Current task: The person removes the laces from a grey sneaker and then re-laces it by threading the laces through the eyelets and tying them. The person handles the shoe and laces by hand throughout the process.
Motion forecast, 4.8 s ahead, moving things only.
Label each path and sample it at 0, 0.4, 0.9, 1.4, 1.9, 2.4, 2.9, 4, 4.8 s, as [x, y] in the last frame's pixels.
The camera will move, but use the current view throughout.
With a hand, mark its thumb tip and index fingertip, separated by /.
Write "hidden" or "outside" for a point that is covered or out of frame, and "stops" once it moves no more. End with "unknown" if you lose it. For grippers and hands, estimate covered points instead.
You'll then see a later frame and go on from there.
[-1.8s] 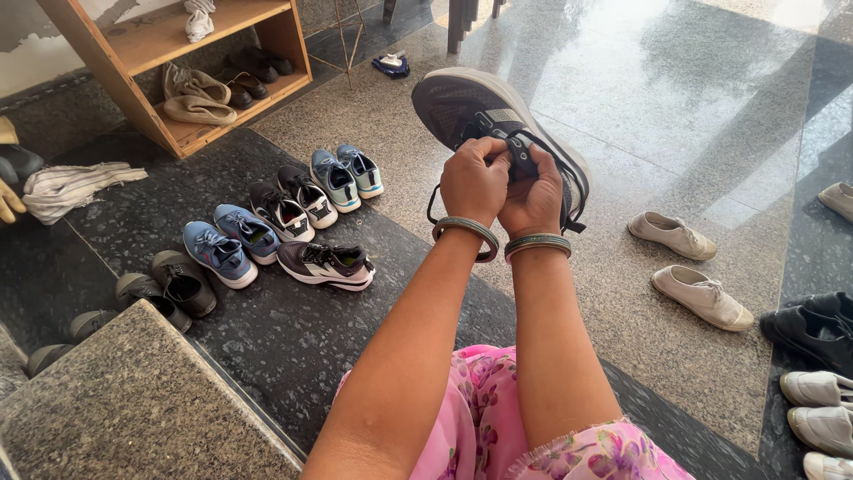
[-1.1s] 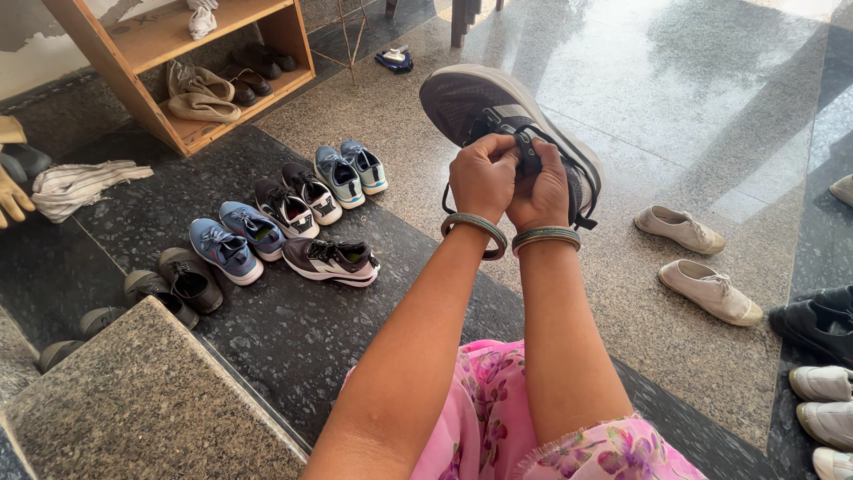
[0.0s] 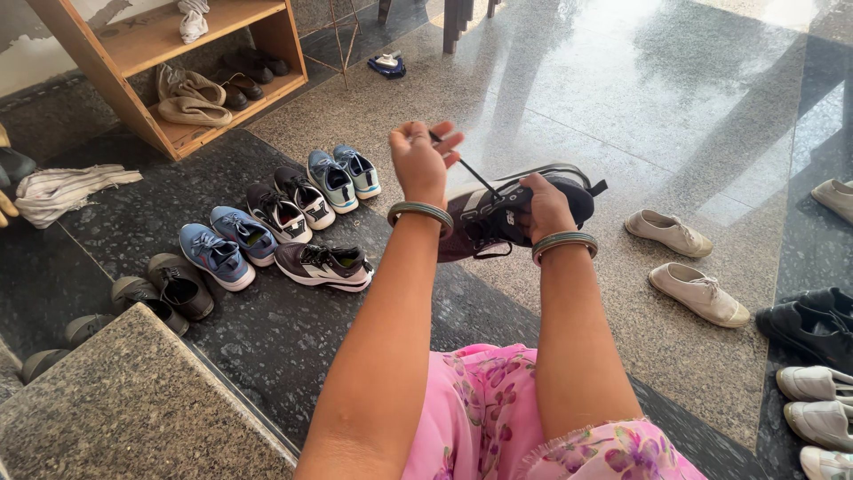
dark grey sneaker: [507, 216] [502, 231] [510, 224] [503, 225] [482, 268] [488, 247] [493, 238] [515, 198] [494, 217]
black shoelace: [488, 193] [494, 225] [496, 232] [497, 203] [489, 239] [487, 251] [486, 208] [508, 187] [489, 200]
left hand: [417, 126]/[425, 126] [454, 141]/[433, 108] [503, 206]/[498, 203] [490, 160]/[489, 162] [481, 164]/[484, 165] [503, 221]/[479, 218] [477, 161]/[465, 148] [460, 128]/[461, 119] [489, 233]/[473, 179]
right hand: [524, 179]/[518, 185] [535, 182]/[524, 194] [532, 170]/[521, 185] [516, 176]/[514, 193] [489, 203]/[487, 216] [504, 195]/[498, 209] [501, 204]/[502, 209] [567, 183]/[549, 181] [533, 157]/[524, 174]

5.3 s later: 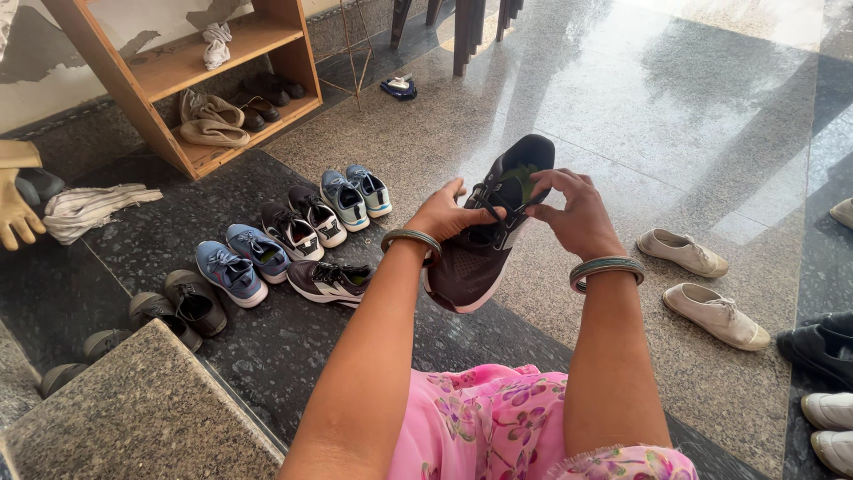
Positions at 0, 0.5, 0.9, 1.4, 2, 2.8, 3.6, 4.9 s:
dark grey sneaker: [490, 227] [498, 234] [495, 234] [493, 231] [493, 237] [489, 233] [501, 206] [496, 219]
black shoelace: [486, 220] [483, 218] [482, 214] [486, 218] [489, 220] [491, 214] [500, 189] [493, 188]
left hand: [502, 214]/[461, 174] [492, 198]/[493, 153] [480, 176]/[482, 153] [497, 197]/[487, 195] [494, 205]/[498, 204] [495, 204]/[502, 196] [493, 208]/[496, 178] [492, 181]/[490, 178]
right hand: [521, 212]/[530, 195] [533, 208]/[524, 197] [528, 199]/[521, 192] [514, 211]/[516, 197] [514, 215]/[513, 202] [509, 205]/[513, 195] [513, 190]/[518, 181] [502, 189]/[508, 180]

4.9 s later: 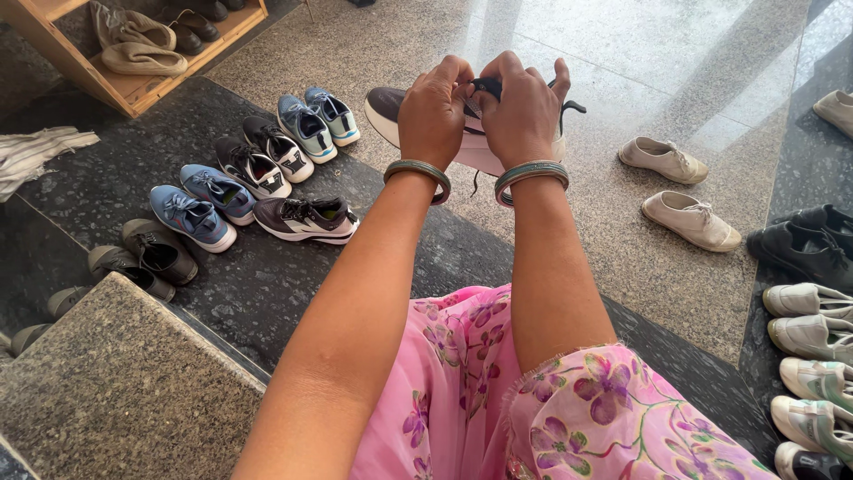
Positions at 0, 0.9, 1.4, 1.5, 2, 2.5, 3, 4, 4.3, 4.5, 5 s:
dark grey sneaker: [473, 131] [500, 119] [538, 105] [539, 107] [509, 115] [491, 73] [447, 67] [487, 76] [515, 46] [518, 46] [525, 53]
black shoelace: [469, 91] [490, 81] [451, 69] [451, 75] [466, 100] [487, 75] [464, 82] [491, 97] [508, 57] stops
left hand: [469, 82]/[466, 78] [455, 18]/[454, 22] [270, 44]/[270, 42] [271, 55]/[269, 55] [341, 16]/[334, 15] [404, 56]/[407, 83] [378, 33]/[365, 36] [447, 61]/[411, 62] [517, 93]/[492, 91] [514, 94]/[493, 91] [501, 85]/[489, 89]
right hand: [480, 93]/[487, 81] [514, 109]/[522, 99] [566, 101]/[569, 94] [569, 106]/[570, 95] [542, 106]/[543, 99] [530, 78]/[530, 81] [573, 55]/[524, 78] [548, 77]/[531, 72] [541, 84]/[542, 66] [547, 79]/[543, 61] [533, 82]/[526, 54]

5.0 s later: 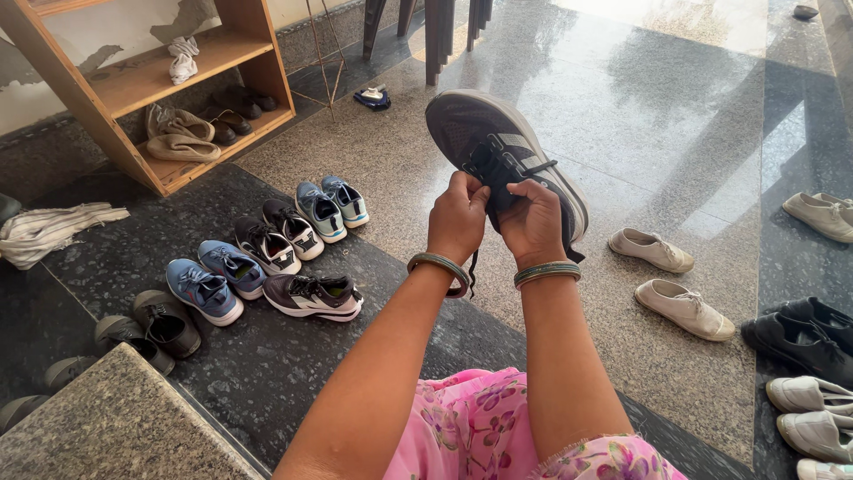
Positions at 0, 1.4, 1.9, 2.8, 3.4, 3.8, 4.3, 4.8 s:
dark grey sneaker: [507, 163] [500, 173] [527, 183] [545, 192] [532, 219] [501, 220] [519, 197] [511, 200]
black shoelace: [496, 165] [506, 193] [514, 203] [511, 202] [502, 202] [479, 194] [482, 198] [489, 203]
left hand: [488, 186]/[479, 188] [512, 173]/[513, 188] [487, 222]/[473, 219] [505, 173]/[511, 196] [489, 162]/[503, 150] [462, 139]/[462, 123] [443, 138]/[443, 125] [485, 154]/[487, 147]
right hand: [514, 185]/[507, 163] [531, 187]/[520, 171] [565, 185]/[545, 166] [547, 199]/[551, 185] [516, 218]/[528, 212] [513, 208]/[513, 206] [526, 196]/[527, 192] [508, 197]/[512, 188]

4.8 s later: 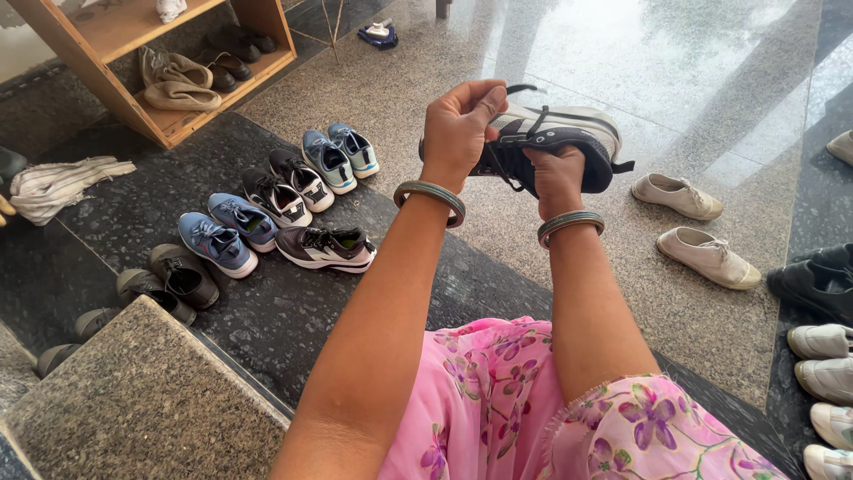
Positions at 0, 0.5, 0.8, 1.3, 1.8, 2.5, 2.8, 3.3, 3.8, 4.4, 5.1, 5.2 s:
dark grey sneaker: [526, 147] [506, 137] [510, 137] [501, 111] [507, 107] [511, 103] [506, 104] [520, 125] [501, 190] [498, 259] [497, 231] [500, 224]
black shoelace: [504, 149] [515, 134] [519, 130] [502, 107] [500, 103] [504, 102] [500, 103] [518, 111] [507, 193] [481, 205] [498, 221] [498, 216]
left hand: [501, 93]/[503, 85] [519, 137]/[511, 135] [514, 128]/[508, 130] [526, 136]/[515, 134] [519, 117]/[522, 120] [527, 122]/[534, 121] [523, 121]/[529, 120] [519, 124]/[511, 111] [498, 116]/[492, 124] [362, 105]/[373, 107] [499, 199]/[496, 192] [500, 189]/[494, 182]
right hand: [523, 144]/[528, 134] [514, 141]/[512, 135] [520, 137]/[515, 136] [544, 115]/[527, 116] [550, 120]/[518, 117] [552, 116]/[535, 110] [542, 113]/[531, 112] [536, 117]/[523, 122] [515, 146]/[502, 167] [506, 174]/[510, 219] [528, 136]/[526, 176] [523, 146]/[521, 187]

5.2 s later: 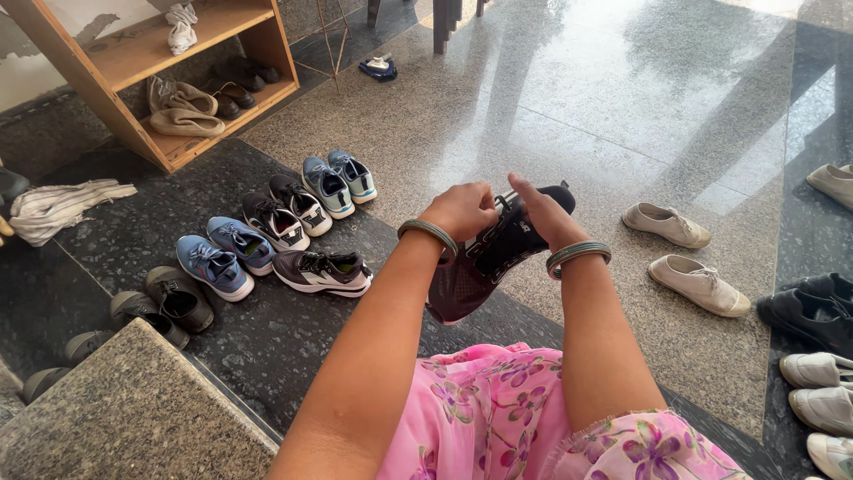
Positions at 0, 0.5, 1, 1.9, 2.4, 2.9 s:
dark grey sneaker: [493, 251] [504, 250] [516, 217] [537, 182] [496, 180] [497, 178]
black shoelace: [490, 243] [499, 248] [514, 212] [513, 176] [496, 167] [497, 154]
left hand: [492, 217]/[486, 210] [501, 233]/[491, 229] [503, 215]/[499, 218] [406, 187]/[403, 189] [467, 154]/[433, 176] [431, 147]/[422, 177]
right hand: [514, 176]/[513, 214] [526, 181]/[519, 220] [560, 169]/[514, 203] [563, 193]/[567, 182] [527, 192]/[534, 179] [524, 183]/[529, 168]

